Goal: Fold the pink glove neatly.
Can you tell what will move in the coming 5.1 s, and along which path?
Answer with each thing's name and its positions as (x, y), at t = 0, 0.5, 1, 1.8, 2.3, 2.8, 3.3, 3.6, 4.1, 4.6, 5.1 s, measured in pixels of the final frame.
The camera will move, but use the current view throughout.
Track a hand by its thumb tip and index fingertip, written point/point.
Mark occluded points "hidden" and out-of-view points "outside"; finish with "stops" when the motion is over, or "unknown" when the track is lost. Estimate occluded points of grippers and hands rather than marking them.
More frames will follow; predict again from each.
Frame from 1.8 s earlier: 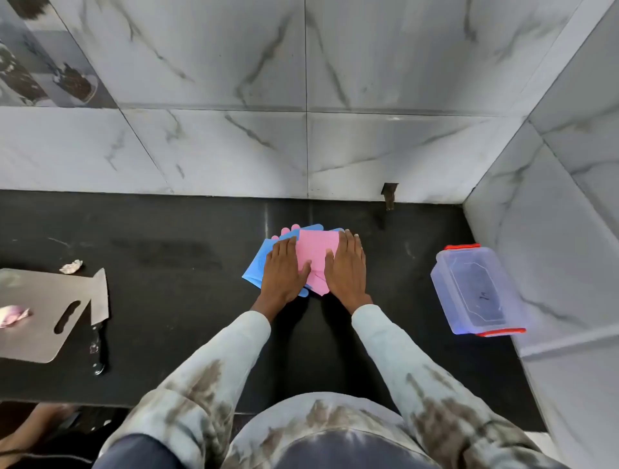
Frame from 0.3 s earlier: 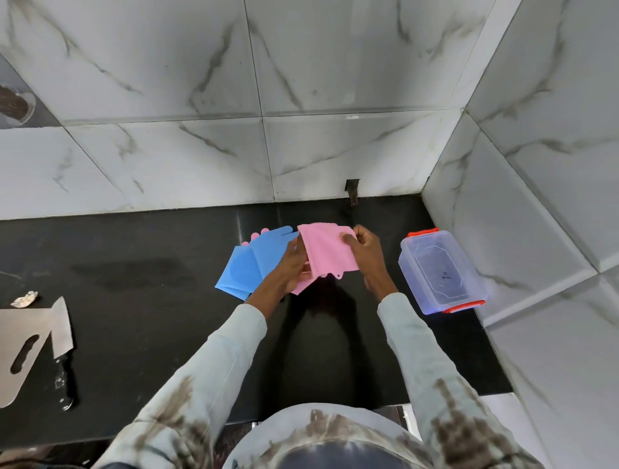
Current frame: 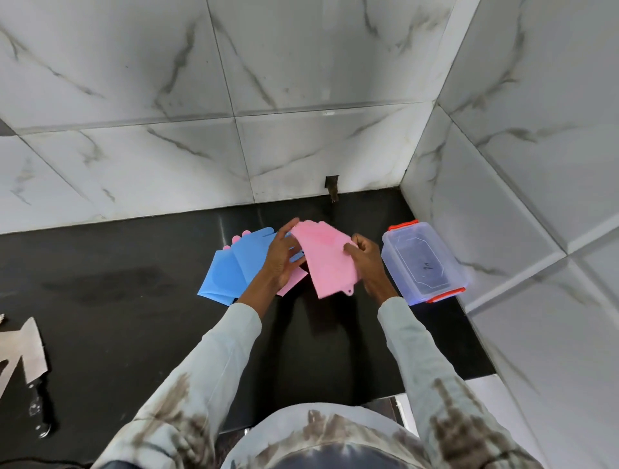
pink silicone glove: (326, 256) (329, 282) stops
pink silicone glove: (269, 265) (269, 265) (269, 265) (255, 269) (245, 266) (260, 238) (261, 252) (289, 281) (297, 226) (263, 204) (255, 268)
pair of blue silicone gloves: (237, 265) (246, 263) (243, 263) (223, 271) (170, 289) (173, 294) stops
left hand: (300, 232)/(302, 226) (277, 261)/(269, 250) (252, 271)/(240, 258) (230, 287)/(232, 264) (188, 303)/(168, 284) (243, 266)/(246, 260) (262, 236)/(247, 215) (257, 247)/(269, 237) (261, 249)/(292, 279) (236, 200)/(247, 202) (265, 223)/(272, 220)
right hand: (343, 245)/(349, 253) (332, 266)/(343, 270) (301, 279)/(306, 280) (276, 284)/(282, 274) (268, 276)/(273, 269) (274, 229)/(278, 232) (266, 243)/(271, 238) (287, 250)/(281, 251) (275, 253)/(282, 232) (278, 254)/(274, 227) (260, 245)/(262, 241)

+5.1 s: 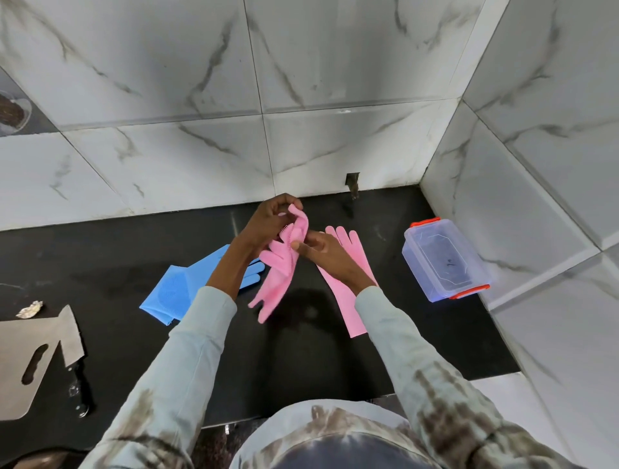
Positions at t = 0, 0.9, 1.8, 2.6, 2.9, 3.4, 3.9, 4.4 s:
pink silicone glove: (282, 261) (297, 282) (299, 291) (308, 287) stops
left hand: (293, 217)/(300, 214) (284, 269)/(280, 276) (280, 284)/(267, 266) (277, 283)/(277, 267) (283, 280)/(283, 266) stops
right hand: (290, 239)/(290, 235) (305, 281)/(314, 274) (328, 276)/(329, 267) (359, 271)/(374, 263) (371, 270)/(380, 271) (376, 267)/(384, 269) (376, 268)/(381, 270) (379, 271)/(383, 271)

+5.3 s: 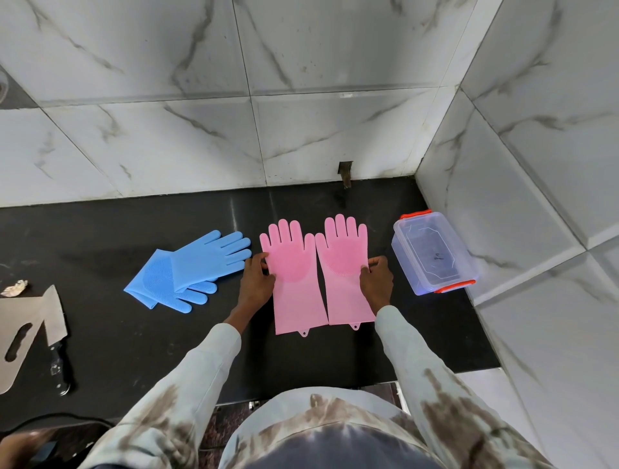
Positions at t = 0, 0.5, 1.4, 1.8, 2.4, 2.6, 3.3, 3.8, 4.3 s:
pink silicone glove: (344, 268) (331, 257) (296, 277) (294, 275) (294, 278) (293, 277) stops
left hand: (275, 273)/(267, 256) (274, 264)/(280, 274) (273, 271)/(268, 276) (270, 270)/(268, 274) (267, 254)/(263, 256) (265, 253)/(259, 251) (280, 270)/(262, 257) (275, 271)/(260, 259) (265, 284)/(267, 273)
right hand: (365, 263)/(370, 263) (316, 250)/(320, 247) (311, 265)/(315, 259) (316, 258)/(315, 249) (315, 248)/(319, 249) (312, 247)/(317, 245) (311, 254)/(318, 259) (318, 275)/(319, 268) (316, 280)/(311, 272)

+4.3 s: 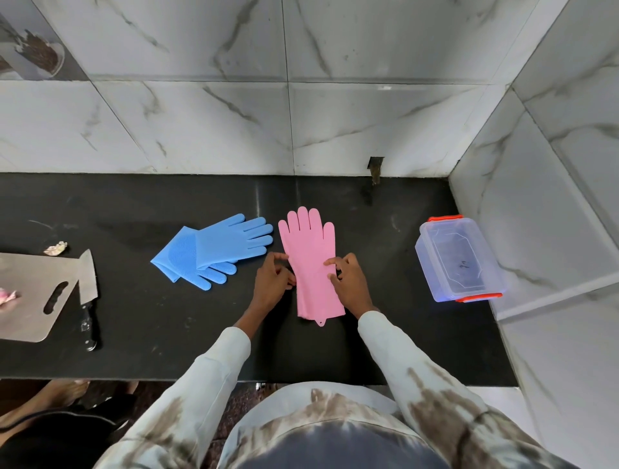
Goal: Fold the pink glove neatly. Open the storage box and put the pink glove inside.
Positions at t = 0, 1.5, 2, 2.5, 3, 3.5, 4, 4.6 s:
pink silicone glove: (311, 264) (309, 252) (309, 249) (308, 248) stops
pink silicone glove: (311, 266) (308, 254) (309, 250) (308, 250) (304, 246) stops
left hand: (284, 271)/(286, 261) (290, 246)/(292, 253) (291, 240)/(287, 251) (297, 241)/(283, 232) (306, 250)/(298, 224) (312, 247)/(301, 220) (315, 250)/(303, 222) (372, 243)/(360, 215)
right hand: (334, 273)/(330, 265) (328, 252)/(325, 263) (328, 243)/(328, 258) (325, 247)/(331, 243) (310, 251)/(323, 227) (306, 240)/(316, 217) (309, 238)/(315, 218) (362, 214)/(363, 207)

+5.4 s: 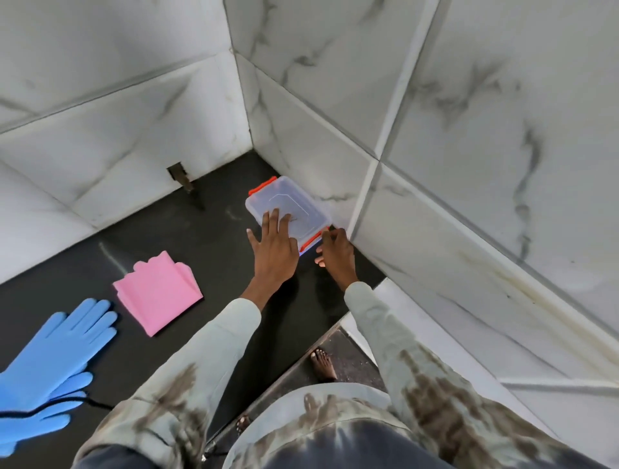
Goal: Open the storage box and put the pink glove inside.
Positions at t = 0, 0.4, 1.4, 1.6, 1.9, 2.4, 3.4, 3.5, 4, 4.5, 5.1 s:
clear plastic storage box with red latches: (287, 217) (239, 226) (246, 240) (248, 244) (245, 252) (240, 242) (227, 249) (228, 249) (232, 246) (222, 248) (225, 245)
clear plastic box lid: (289, 212) (239, 223) (246, 238) (248, 243) (244, 251) (238, 240) (230, 240) (231, 240) (234, 237) (224, 224) (260, 224)
left hand: (290, 235)/(290, 216) (239, 242)/(233, 221) (228, 259)/(242, 258) (226, 260)/(241, 261) (223, 259)/(238, 262) (223, 250)/(234, 248) (189, 257)/(195, 248) (190, 258)/(196, 248) (191, 255)/(201, 248) (203, 258)/(195, 249) (209, 258)/(194, 251)
right hand: (326, 231)/(325, 239) (264, 238)/(275, 237) (249, 208)/(257, 197) (251, 203)/(260, 192) (254, 201)/(258, 210) (234, 220)/(246, 199) (201, 269)/(214, 220) (202, 270)/(216, 220) (207, 266)/(218, 220) (206, 241)/(211, 208) (274, 207)/(271, 211)

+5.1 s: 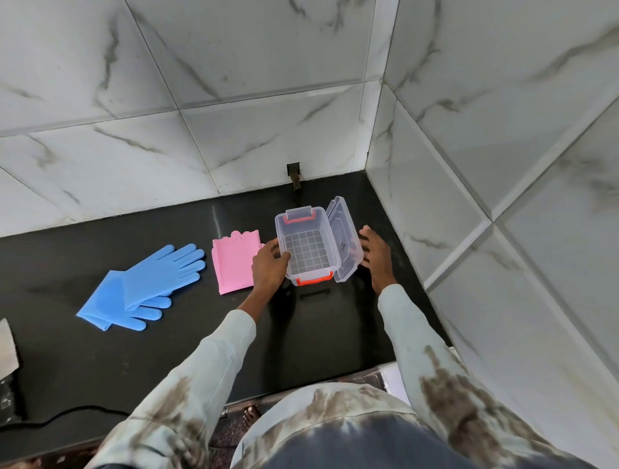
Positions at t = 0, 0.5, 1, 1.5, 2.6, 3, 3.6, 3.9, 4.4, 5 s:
pink silicone glove: (236, 261) (236, 261) (236, 261) (236, 261) (241, 259) (243, 258) (256, 223) (286, 218) (307, 234) (305, 241)
pink silicone glove: (235, 263) (235, 263) (235, 263) (235, 263) (241, 261) (243, 261) (257, 225) (286, 220) (307, 236) (305, 243)
clear plastic box lid: (344, 239) (356, 247) (360, 244) stops
left hand: (290, 251)/(281, 240) (290, 254)/(281, 242) (290, 252)/(283, 244) (290, 252)/(282, 245) (221, 269)/(212, 269) (224, 259)/(215, 263) (232, 227)/(234, 221) (262, 220)/(263, 216) (284, 224)/(282, 231) (294, 239)/(276, 225)
right hand: (363, 229)/(359, 231) (376, 248)/(385, 227) (342, 264)/(355, 243) (349, 259)/(361, 239) (240, 273)/(244, 250) (242, 275)/(243, 254) (260, 210)/(273, 208) (300, 201)/(306, 213) (316, 223)/(332, 219) (311, 237)/(329, 220)

